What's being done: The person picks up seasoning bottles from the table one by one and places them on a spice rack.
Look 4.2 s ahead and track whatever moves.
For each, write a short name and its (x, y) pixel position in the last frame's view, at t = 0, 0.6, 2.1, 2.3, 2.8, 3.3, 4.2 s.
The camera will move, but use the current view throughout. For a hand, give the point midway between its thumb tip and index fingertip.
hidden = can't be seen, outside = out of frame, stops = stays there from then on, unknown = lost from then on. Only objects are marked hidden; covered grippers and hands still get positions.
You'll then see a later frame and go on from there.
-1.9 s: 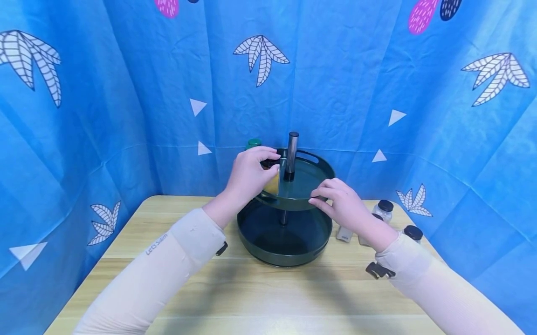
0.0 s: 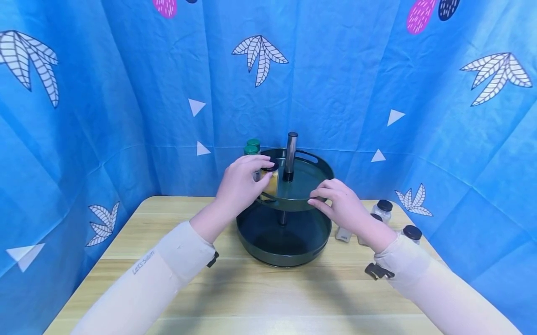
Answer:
left hand: (269, 169) (267, 176) (263, 211) (261, 218) (259, 233) (257, 243) (255, 251)

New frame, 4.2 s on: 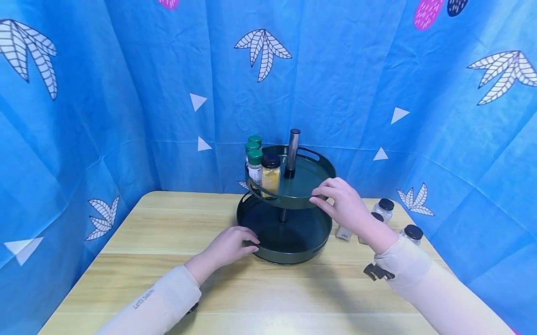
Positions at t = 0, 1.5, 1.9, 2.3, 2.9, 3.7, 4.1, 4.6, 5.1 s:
right hand: (309, 200) (311, 198) (315, 195) (321, 198) (334, 205) (345, 209) (345, 210) stops

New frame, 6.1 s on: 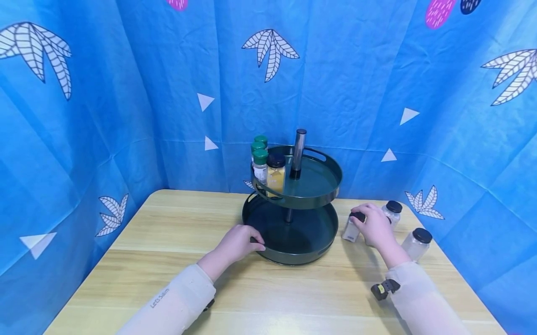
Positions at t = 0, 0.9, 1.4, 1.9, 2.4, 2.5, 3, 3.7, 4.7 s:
small black-lidded jar of pale seasoning: (353, 227) (352, 228) (354, 231) (355, 231) (356, 228) (356, 228) (353, 225) (345, 223) (329, 227)
right hand: (350, 215) (350, 217) (351, 219) (353, 217) (354, 215) (354, 214) (352, 212) (343, 212) (325, 215)

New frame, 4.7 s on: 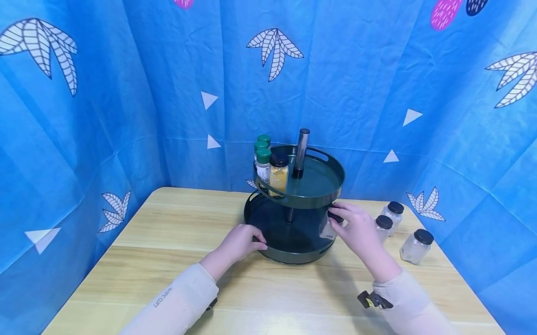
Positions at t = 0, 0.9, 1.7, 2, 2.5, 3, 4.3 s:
small black-lidded jar of pale seasoning: (331, 226) (314, 232) (300, 235) (296, 236) (292, 237) (288, 238) (280, 238)
right hand: (327, 215) (309, 223) (296, 225) (291, 226) (286, 227) (281, 228) (272, 230)

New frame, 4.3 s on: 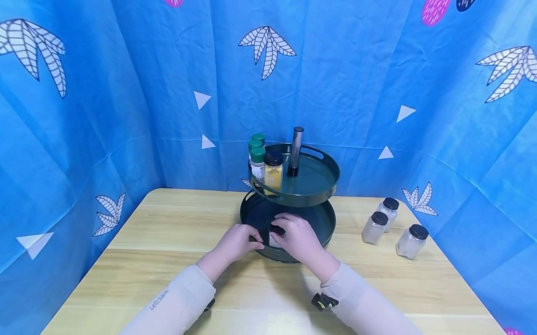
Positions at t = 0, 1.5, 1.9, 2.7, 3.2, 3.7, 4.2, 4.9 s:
right hand: (268, 229) (287, 230) (298, 229) (323, 225) (339, 218) (350, 213) (358, 211) (365, 212)

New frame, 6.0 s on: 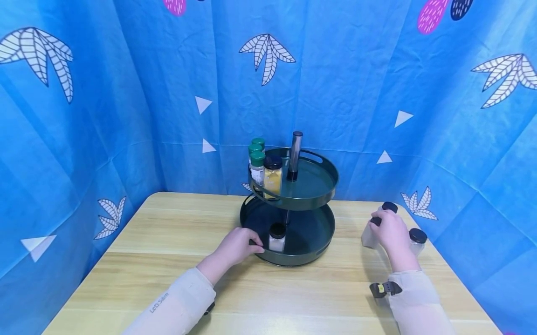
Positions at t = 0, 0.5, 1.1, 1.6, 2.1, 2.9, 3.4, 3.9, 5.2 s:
black-lidded jar of grayish seasoning: (371, 234) (370, 234) (368, 235) (367, 236) (366, 238) (364, 238) (363, 235) (359, 232) (341, 226)
right hand: (369, 220) (370, 220) (370, 223) (368, 224) (367, 226) (364, 223) (362, 221) (360, 218) (343, 213)

